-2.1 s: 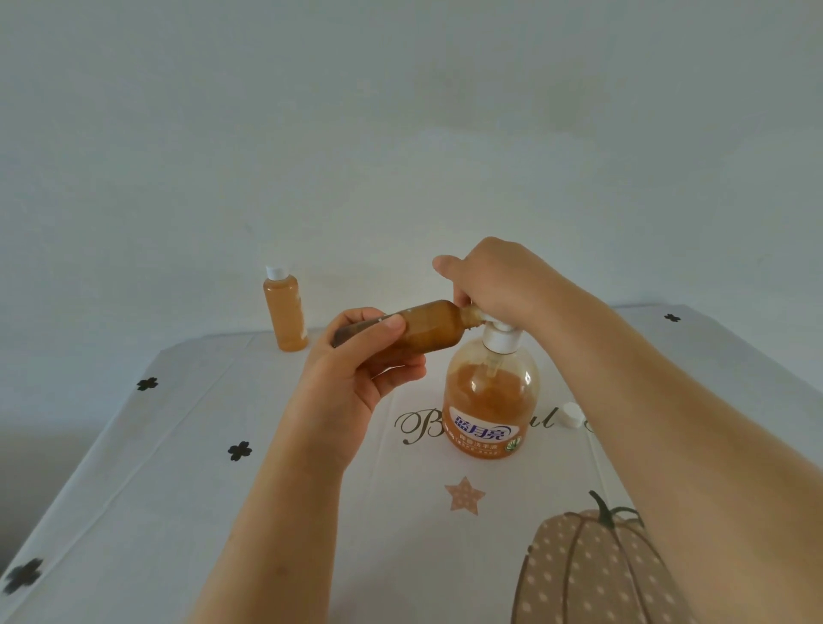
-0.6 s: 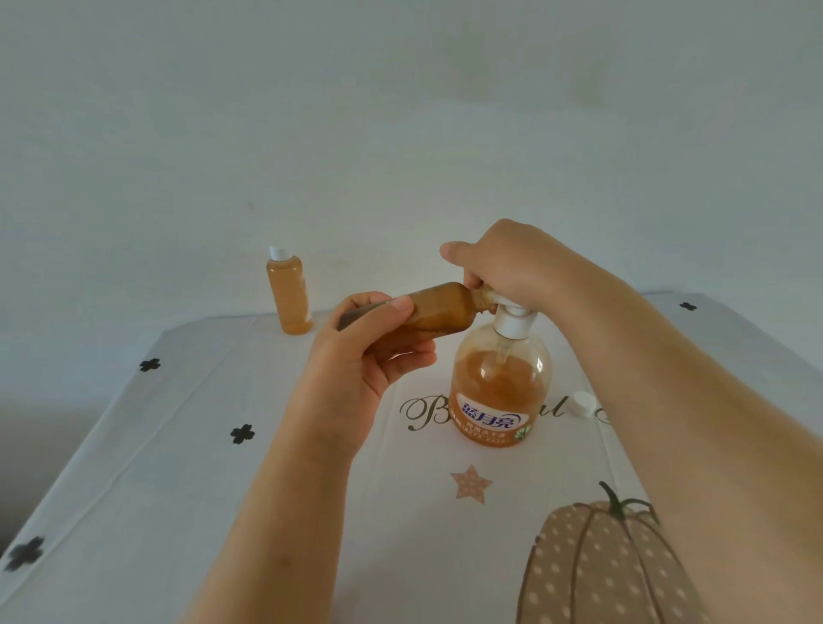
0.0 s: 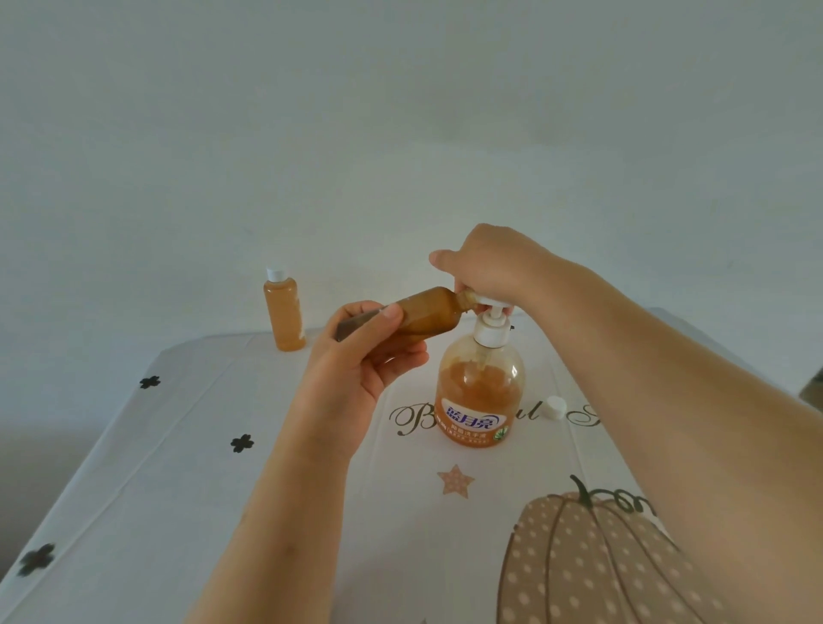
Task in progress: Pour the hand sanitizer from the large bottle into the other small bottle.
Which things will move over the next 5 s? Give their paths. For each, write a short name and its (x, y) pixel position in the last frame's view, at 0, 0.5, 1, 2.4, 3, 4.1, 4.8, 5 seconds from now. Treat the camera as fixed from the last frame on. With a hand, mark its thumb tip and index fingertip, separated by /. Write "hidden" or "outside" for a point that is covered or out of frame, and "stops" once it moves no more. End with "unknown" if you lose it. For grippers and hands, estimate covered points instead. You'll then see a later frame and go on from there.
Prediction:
left hand: (400, 311)/(393, 309) (399, 324)/(390, 320) (398, 315)/(389, 309) (389, 324)/(384, 320) stops
right hand: (435, 251)/(455, 290) (439, 271)/(450, 308) (441, 268)/(454, 293) (443, 264)/(459, 297) (440, 262)/(452, 305) (441, 264)/(453, 300) (444, 253)/(458, 287) (443, 254)/(460, 291)

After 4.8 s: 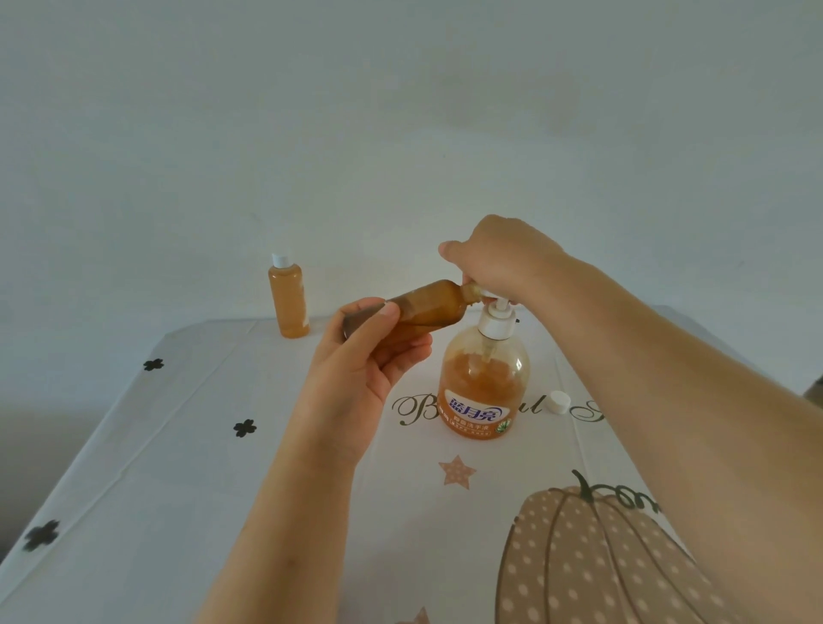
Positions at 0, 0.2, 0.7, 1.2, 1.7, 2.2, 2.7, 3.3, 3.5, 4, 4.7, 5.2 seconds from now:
right hand: (452, 244)/(466, 279) (451, 244)/(468, 282) (451, 254)/(462, 291) (455, 245)/(468, 278) (449, 260)/(460, 293) (454, 264)/(462, 288) (466, 268)/(461, 296) (461, 274)/(456, 297) (467, 260)/(461, 284) (463, 263)/(459, 290) (462, 264)/(458, 284) (458, 253)/(460, 291)

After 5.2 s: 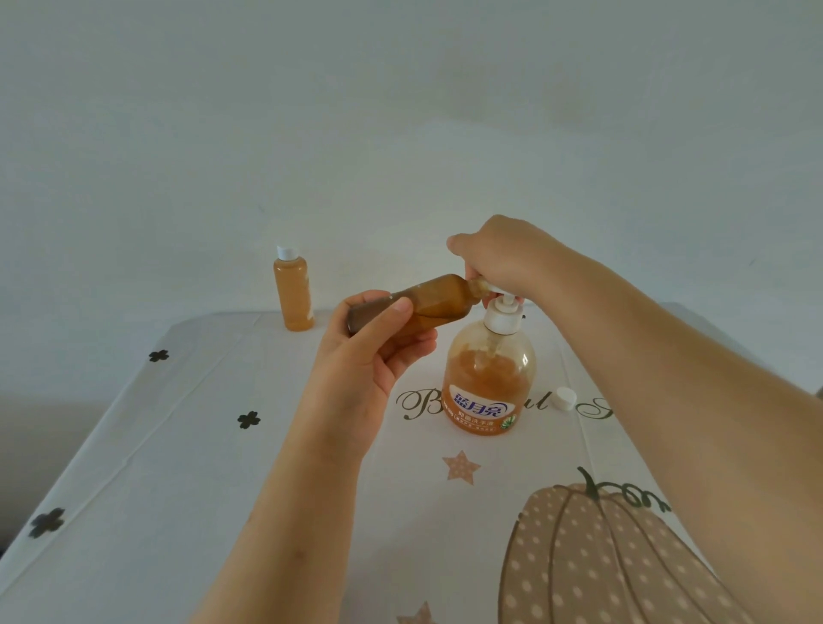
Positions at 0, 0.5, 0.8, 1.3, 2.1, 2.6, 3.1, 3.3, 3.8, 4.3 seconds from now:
right hand: (464, 245)/(466, 285) (456, 257)/(465, 282) (442, 230)/(470, 276) (453, 258)/(468, 299) (443, 230)/(473, 281) (439, 241)/(465, 295) (448, 232)/(471, 274) (450, 221)/(471, 271) (450, 228)/(466, 283) (451, 228)/(469, 277)

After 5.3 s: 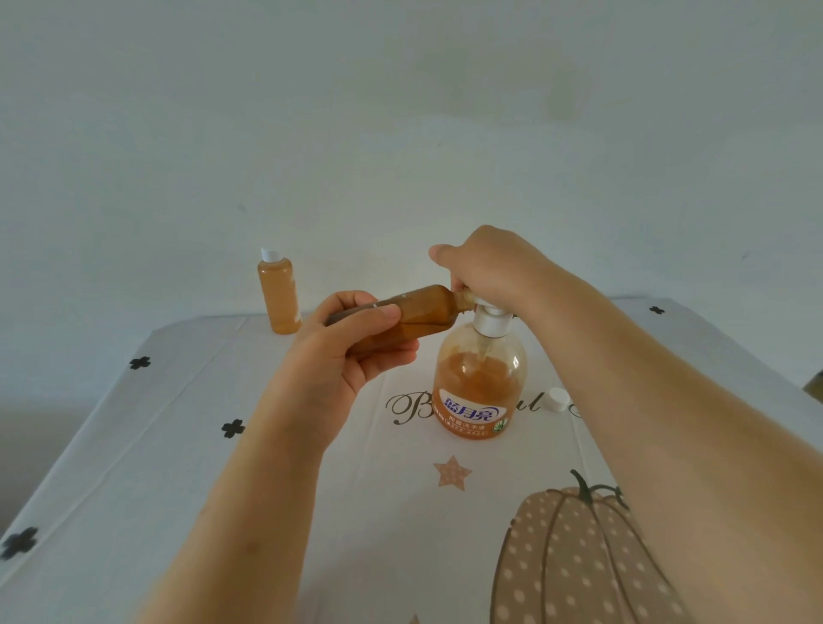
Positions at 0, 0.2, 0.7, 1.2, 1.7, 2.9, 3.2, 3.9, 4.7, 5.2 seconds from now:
right hand: (440, 246)/(453, 286) (442, 244)/(454, 278) (437, 230)/(454, 272) (443, 252)/(452, 283) (440, 223)/(459, 267) (439, 222)/(456, 270) (442, 228)/(456, 280) (443, 242)/(453, 274) (442, 255)/(448, 284) (446, 239)/(457, 274)

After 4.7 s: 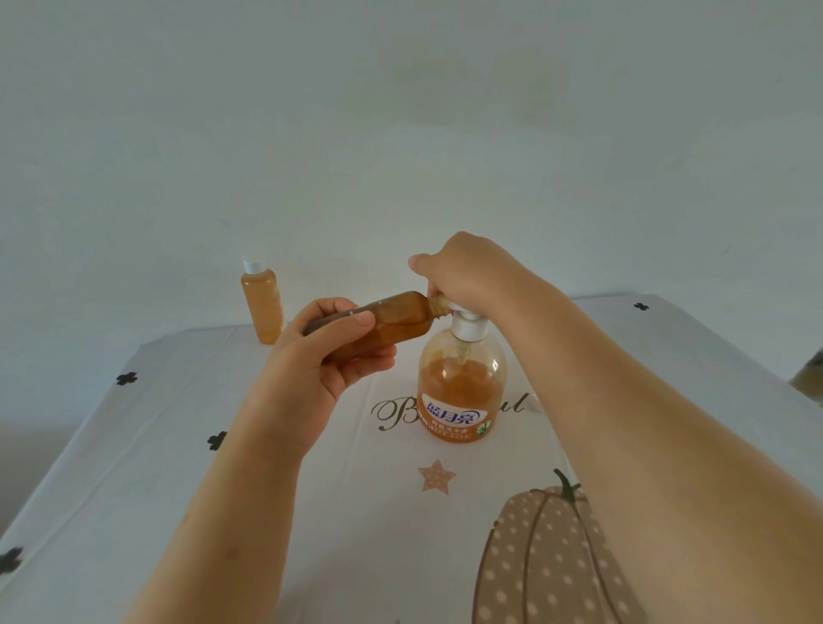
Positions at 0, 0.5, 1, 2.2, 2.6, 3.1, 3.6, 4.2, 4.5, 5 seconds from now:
left hand: (373, 322)/(361, 315) (371, 310)/(361, 305) (368, 309)/(358, 302) (366, 306)/(373, 314) (368, 323)/(366, 312) (372, 326)/(367, 317) (372, 333)/(366, 323) (371, 328)/(364, 318) (376, 334)/(363, 324) (382, 337)/(364, 324)
right hand: (420, 262)/(429, 289) (423, 245)/(435, 279) (424, 256)/(433, 292) (420, 243)/(436, 288) (415, 236)/(435, 288) (418, 235)/(436, 280) (426, 245)/(436, 285) (433, 247)/(439, 280) (434, 257)/(435, 293) (432, 255)/(433, 285)

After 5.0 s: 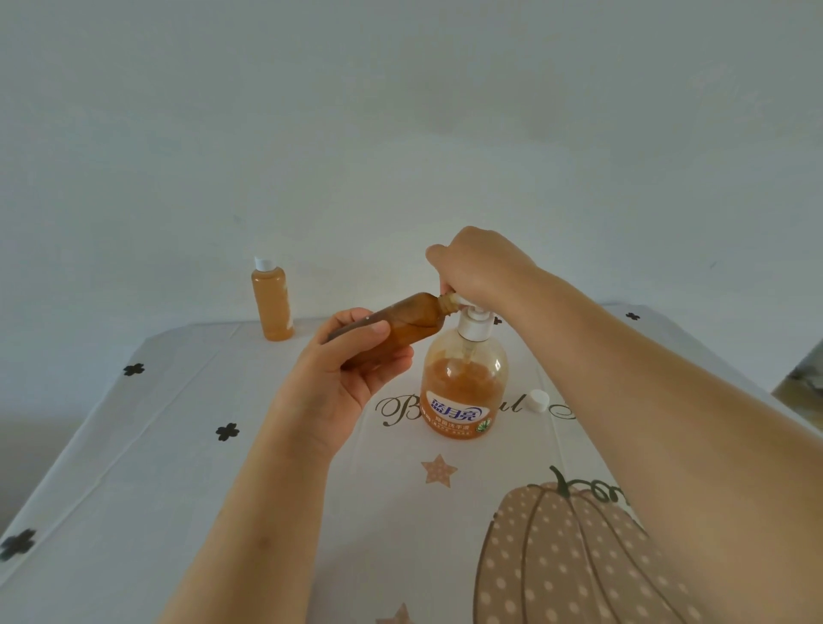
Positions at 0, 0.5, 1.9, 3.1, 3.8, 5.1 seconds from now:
right hand: (441, 259)/(440, 288) (439, 256)/(443, 294) (424, 249)/(438, 292) (423, 249)/(439, 292) (428, 240)/(444, 285) (416, 240)/(442, 290)

